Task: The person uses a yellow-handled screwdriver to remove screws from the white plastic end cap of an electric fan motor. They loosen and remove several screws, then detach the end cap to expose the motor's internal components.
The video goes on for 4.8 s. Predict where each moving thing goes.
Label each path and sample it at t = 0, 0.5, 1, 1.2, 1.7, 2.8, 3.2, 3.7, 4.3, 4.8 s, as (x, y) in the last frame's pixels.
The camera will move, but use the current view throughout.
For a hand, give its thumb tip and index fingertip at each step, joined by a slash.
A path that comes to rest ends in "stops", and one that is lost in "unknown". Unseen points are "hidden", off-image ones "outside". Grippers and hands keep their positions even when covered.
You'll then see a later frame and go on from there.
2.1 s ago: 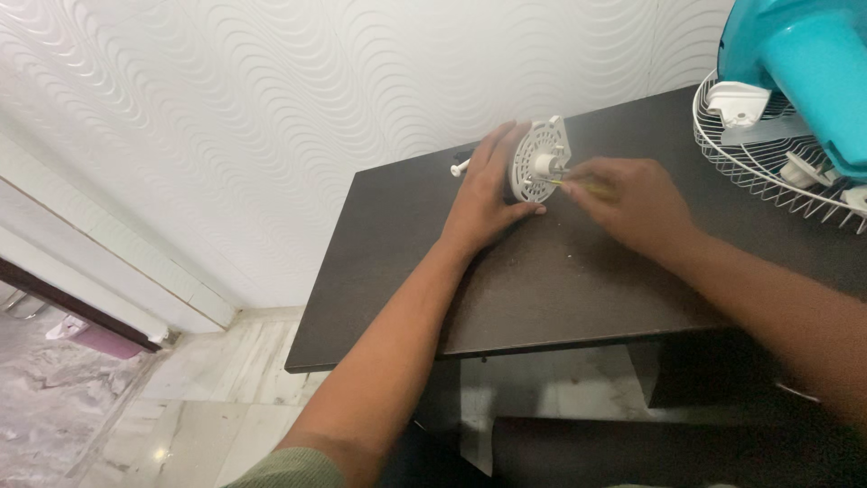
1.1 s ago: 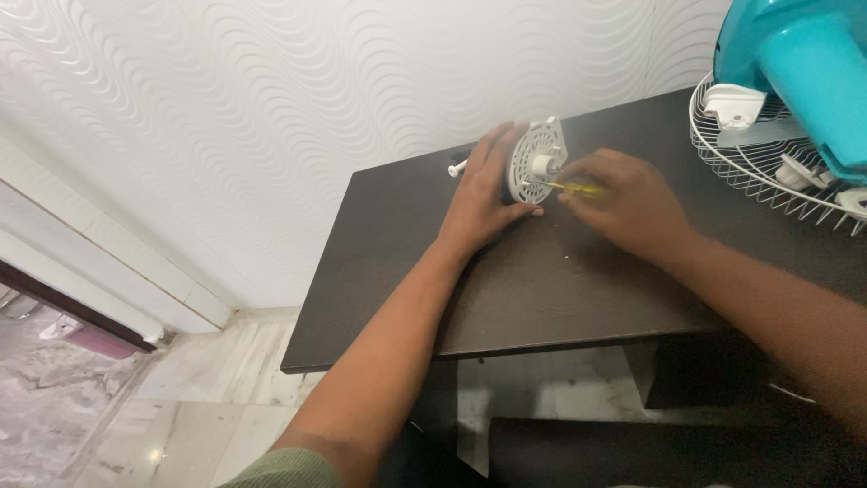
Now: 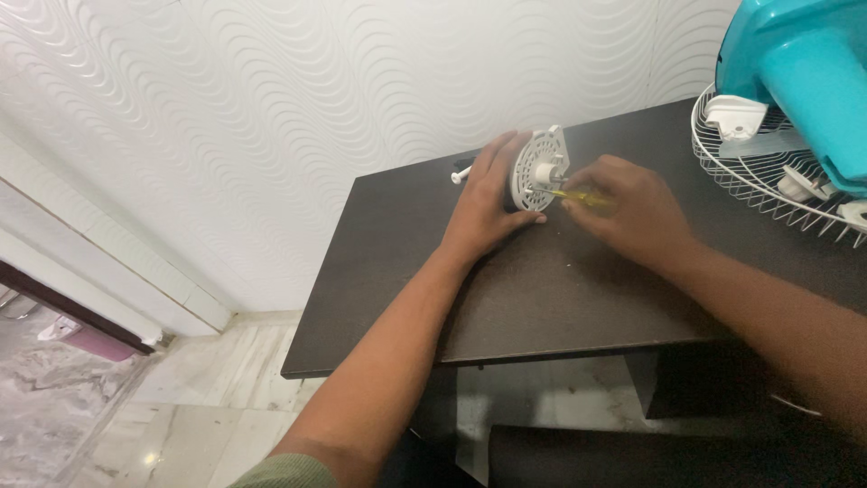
left hand: (544, 226)/(529, 133) (543, 224)/(528, 130) (543, 224)/(528, 131) (543, 224)/(528, 131) (543, 223)/(528, 131) (543, 223)/(528, 130) (542, 222)/(527, 131) (542, 224)/(529, 132) (533, 201)/(531, 136) (520, 183)/(523, 140)

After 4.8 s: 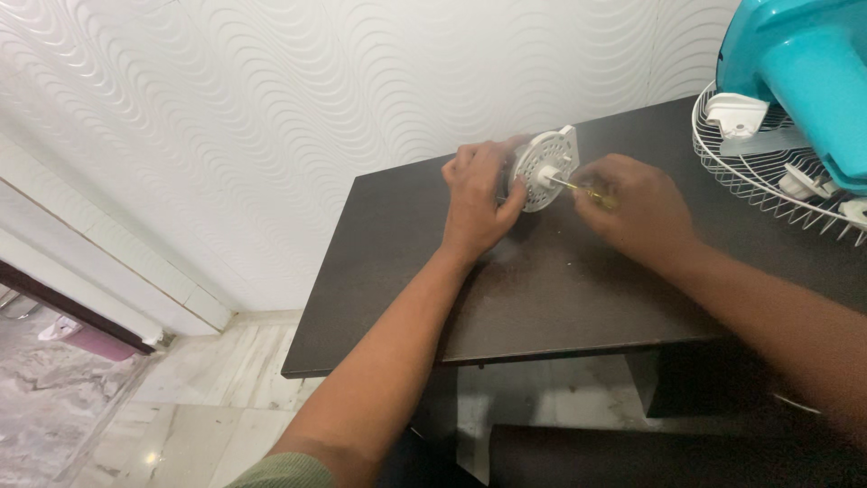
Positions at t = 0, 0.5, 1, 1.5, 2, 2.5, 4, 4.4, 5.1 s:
yellow-handled screwdriver: (585, 191) (586, 179) (595, 177) (598, 176) (599, 175) (609, 167) hidden hidden (697, 127)
white plastic end cap: (545, 169) (546, 170) (556, 168) (558, 168) (560, 168) (573, 166) (578, 169) (561, 169) (561, 170)
metal fan motor: (508, 171) (508, 172) (520, 170) stops
left hand: (520, 183)/(523, 140) (525, 180)/(520, 140) (512, 173)/(516, 151) (558, 206)/(529, 190) (554, 206)/(534, 191) (552, 200)/(537, 195) (565, 201)/(559, 195) (549, 193)/(533, 194) (540, 190)/(525, 184)
right hand: (577, 196)/(581, 182) (577, 193)/(592, 183) (582, 185)/(597, 177) (582, 186)/(600, 178) (583, 181)/(602, 176) (609, 172)/(617, 166) (573, 201)/(582, 183) (598, 182)/(606, 175) (647, 142)/(647, 138)

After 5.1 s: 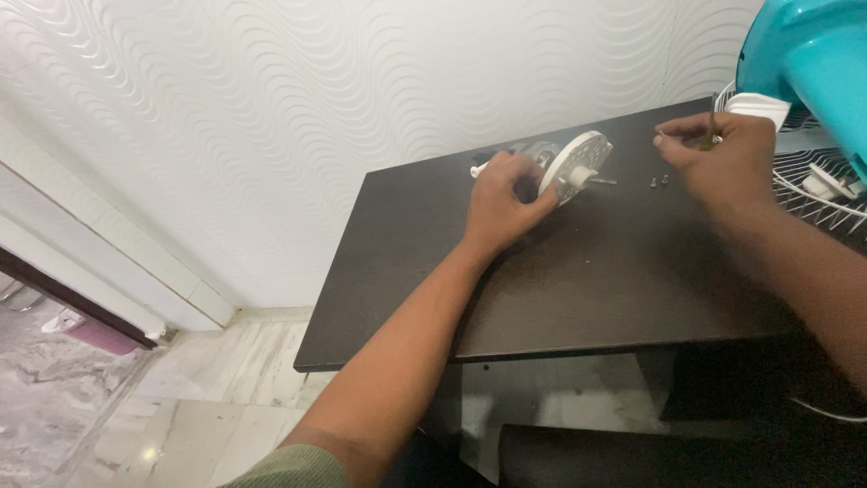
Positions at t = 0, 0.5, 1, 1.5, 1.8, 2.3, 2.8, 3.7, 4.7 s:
yellow-handled screwdriver: (713, 127) (707, 107) (646, 141) (657, 100) hidden hidden hidden hidden hidden
white plastic end cap: (574, 168) (574, 168) (574, 168) (575, 168) (572, 177) (563, 186) (637, 158) (726, 129) (751, 139)
left hand: (553, 188)/(538, 182) (554, 189)/(537, 181) (553, 190)/(538, 182) (553, 190)/(538, 183) (538, 161)/(530, 163) (533, 179)/(511, 146) (542, 180)/(516, 147) (491, 159)/(490, 150) (474, 149)/(476, 170)
right hand: (661, 142)/(662, 138) (656, 134)/(671, 135) (652, 172)/(653, 166) (644, 147)/(622, 120) (591, 174)/(583, 152) (591, 171)/(586, 169) (682, 134)/(671, 148) (711, 142)/(733, 139) (579, 204)/(601, 162)

